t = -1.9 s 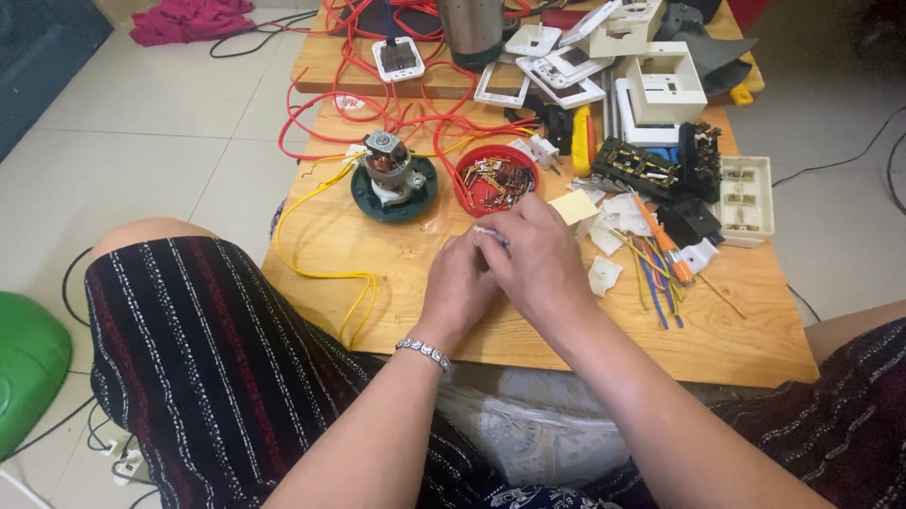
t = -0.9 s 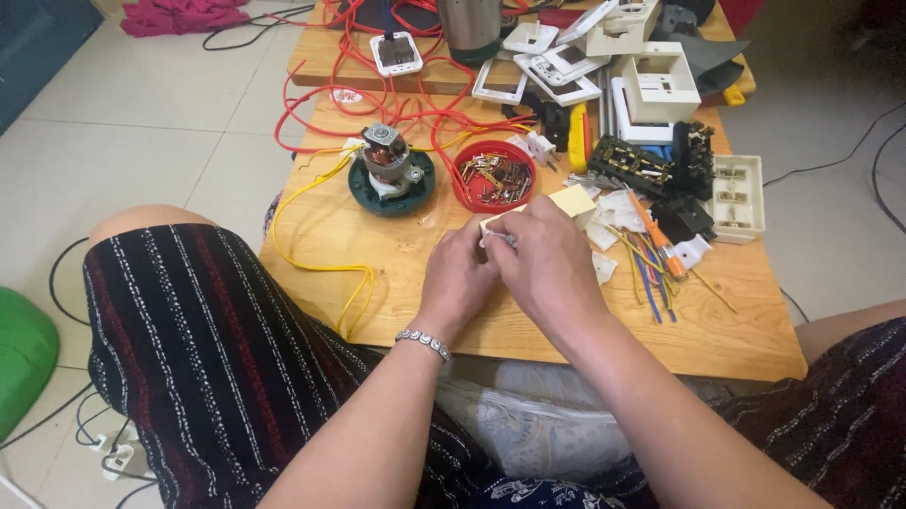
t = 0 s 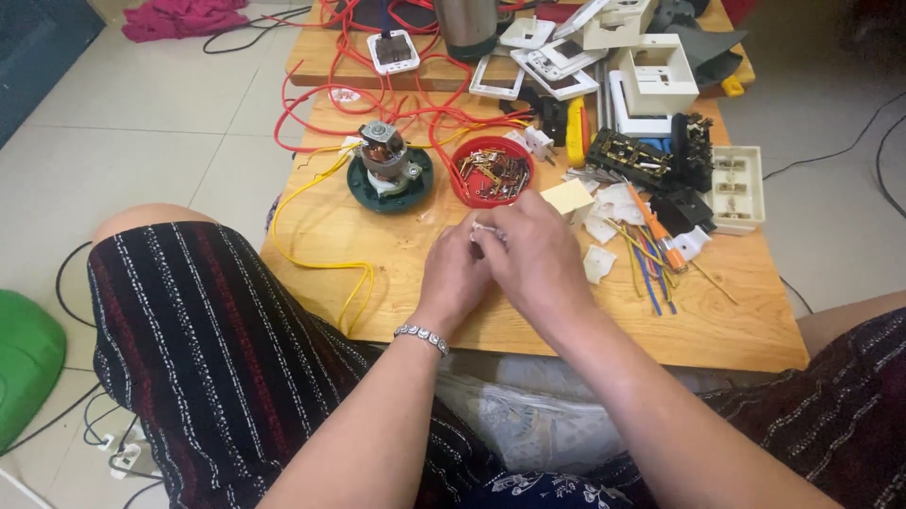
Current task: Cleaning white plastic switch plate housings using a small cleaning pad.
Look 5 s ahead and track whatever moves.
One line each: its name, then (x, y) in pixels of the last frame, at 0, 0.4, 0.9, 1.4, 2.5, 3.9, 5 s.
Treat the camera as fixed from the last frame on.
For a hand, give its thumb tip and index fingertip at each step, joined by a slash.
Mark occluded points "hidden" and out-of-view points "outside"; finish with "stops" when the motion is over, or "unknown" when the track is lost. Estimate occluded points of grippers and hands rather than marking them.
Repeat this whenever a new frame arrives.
cream plastic switch box: (541, 216) (534, 223) (521, 237) (542, 208) stops
small white cleaning pad: (486, 229) (585, 190) (556, 200) (570, 157) (554, 190) (562, 177) (564, 180)
left hand: (505, 251)/(496, 234) (528, 254)/(502, 228) (539, 254)/(516, 219) (563, 236)/(535, 183) (543, 228)/(527, 197) (543, 227)/(525, 189) (547, 227)/(529, 184)
right hand: (479, 240)/(481, 227) (566, 194)/(572, 185) (540, 206)/(542, 193) (563, 161)/(567, 146) (537, 194)/(540, 180) (569, 179)/(561, 169) (562, 184)/(551, 172)

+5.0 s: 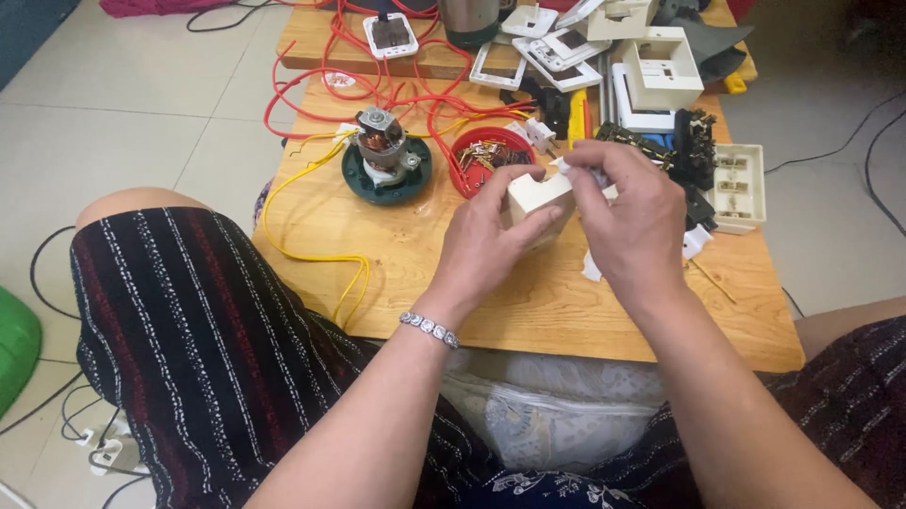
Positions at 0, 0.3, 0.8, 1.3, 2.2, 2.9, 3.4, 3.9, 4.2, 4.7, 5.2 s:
cream plastic switch box: (548, 199) (553, 197) (546, 205) (529, 216) (545, 222) (547, 223) (539, 222) (539, 222) (540, 223) (546, 222) (561, 219)
small white cleaning pad: (578, 171) (587, 161) (587, 165) (544, 186) (566, 193) (533, 213) (552, 209) (545, 205) (549, 207) (568, 202) (524, 218)
left hand: (558, 219)/(540, 174) (570, 222)/(554, 171) (555, 222)/(542, 172) (542, 242)/(530, 193) (535, 257)/(527, 204) (531, 254)/(528, 204) (542, 248)/(533, 205) (543, 249)/(531, 207) (542, 248)/(530, 206) (545, 248)/(535, 206) (529, 244)/(533, 208)
right hand: (575, 176)/(565, 163) (592, 169)/(596, 149) (570, 168)/(575, 143) (530, 188)/(533, 169) (550, 193)/(549, 176) (527, 223)/(524, 188) (544, 217)/(540, 194) (547, 217)/(537, 198) (545, 215)/(544, 201) (559, 215)/(559, 191) (524, 230)/(519, 212)

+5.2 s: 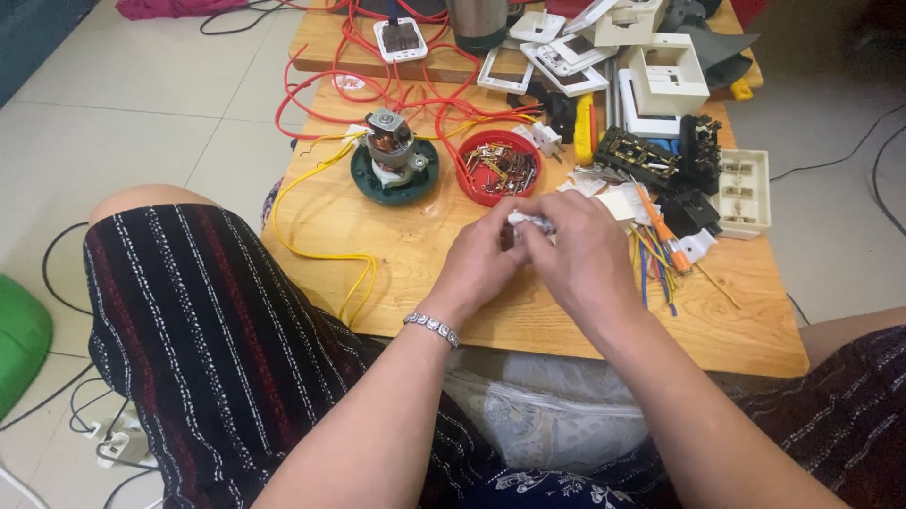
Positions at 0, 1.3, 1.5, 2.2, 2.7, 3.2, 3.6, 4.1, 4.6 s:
cream plastic switch box: (566, 222) (543, 228) (544, 227) (545, 223) (568, 223) (544, 227) (545, 224) (555, 221) (553, 227)
small white cleaning pad: (529, 221) (545, 217) (542, 214) (545, 213) (522, 226) (554, 209) (560, 205) (540, 221) (594, 208)
right hand: (529, 232)/(524, 214) (544, 228)/(536, 212) (542, 225)/(534, 213) (546, 227)/(539, 210) (520, 235)/(515, 216) (548, 218)/(551, 204) (552, 212)/(554, 202) (537, 234)/(536, 219) (587, 216)/(588, 205)

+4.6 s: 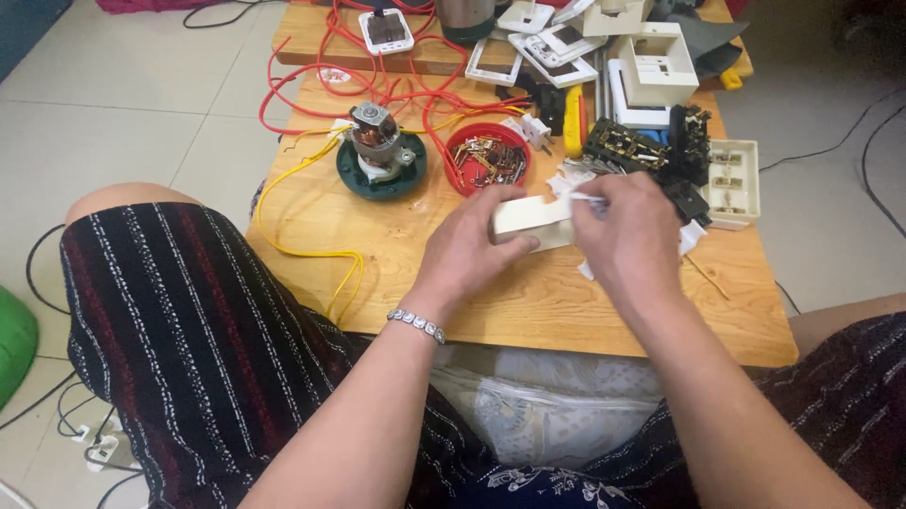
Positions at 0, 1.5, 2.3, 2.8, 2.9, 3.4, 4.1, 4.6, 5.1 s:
small white cleaning pad: (586, 199) (535, 210) (572, 196) (578, 206) (576, 203) (581, 205) (538, 202) (534, 213) (534, 205)
right hand: (579, 208)/(581, 196) (533, 220)/(533, 209) (566, 205)/(565, 198) (573, 220)/(572, 210) (573, 216)/(570, 206) (572, 218)/(575, 206) (532, 211)/(534, 203) (530, 222)/(533, 217) (529, 218)/(532, 209)

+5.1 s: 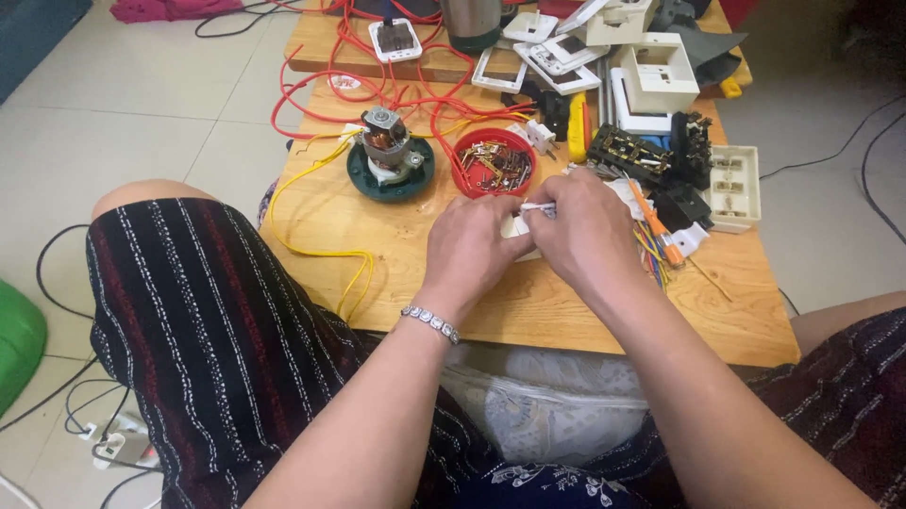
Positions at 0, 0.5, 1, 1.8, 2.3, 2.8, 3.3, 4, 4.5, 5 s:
cream plastic switch box: (535, 226) (537, 223) (546, 221) (543, 222) (542, 219) (550, 201) (556, 196) (552, 201) (570, 198) (571, 198)
small white cleaning pad: (538, 206) (538, 198) (591, 199) (578, 209) (582, 208) (596, 173) (568, 181) (563, 180) (609, 156) (614, 151)
left hand: (535, 233)/(522, 208) (539, 240)/(523, 212) (543, 239)/(531, 203) (541, 238)/(528, 203) (541, 236)/(527, 202) (552, 197)/(539, 178) (570, 227)/(549, 180) (559, 228)/(548, 170) (563, 232)/(557, 171) (571, 237)/(565, 176)
right hand: (534, 218)/(537, 210) (533, 208)/(535, 200) (582, 211)/(584, 202) (569, 222)/(573, 209) (573, 220)/(569, 208) (590, 176)/(598, 146) (558, 194)/(560, 177) (549, 189)/(554, 177) (601, 161)/(602, 150) (601, 155)/(602, 137)

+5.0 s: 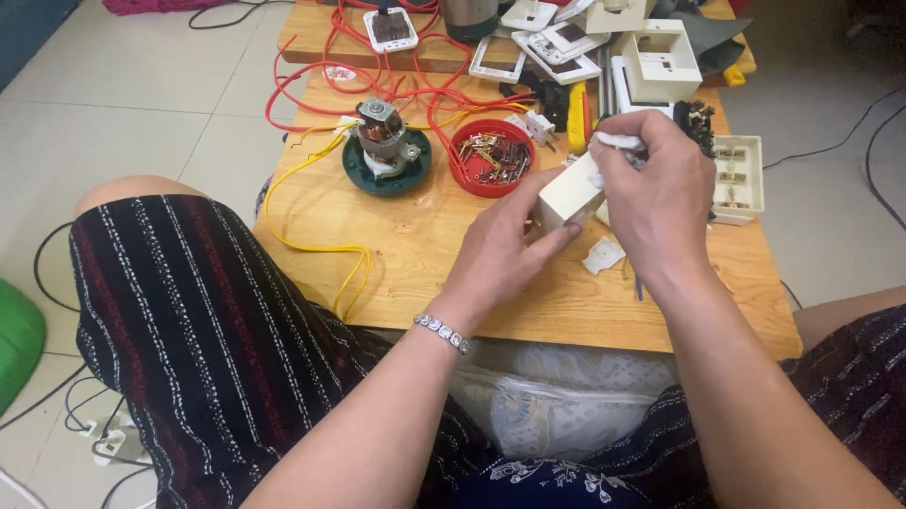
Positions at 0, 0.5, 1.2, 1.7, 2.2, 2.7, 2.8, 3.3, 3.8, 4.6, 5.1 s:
cream plastic switch box: (572, 192) (540, 201) (550, 192) (562, 187) (557, 189) (551, 191) (546, 193) (555, 190) (558, 189) (538, 199) (560, 206)
small white cleaning pad: (616, 144) (545, 172) (568, 160) (602, 153) (599, 155) (579, 168) (567, 177) (576, 160) (591, 158) (557, 165) (610, 179)
left hand: (572, 233)/(566, 171) (553, 216)/(543, 157) (561, 222)/(548, 163) (560, 225)/(549, 164) (561, 224)/(551, 161) (561, 222)/(548, 160) (560, 223)/(545, 161) (560, 225)/(549, 162) (559, 227)/(550, 164) (564, 214)/(544, 164) (544, 234)/(533, 187)
right hand: (603, 148)/(603, 130) (530, 177)/(535, 161) (559, 177)/(555, 148) (596, 163)/(586, 140) (586, 168)/(575, 141) (577, 177)/(562, 159) (556, 184)/(544, 169) (583, 166)/(568, 149) (587, 160)/(580, 149) (548, 169)/(541, 140) (599, 185)/(598, 172)

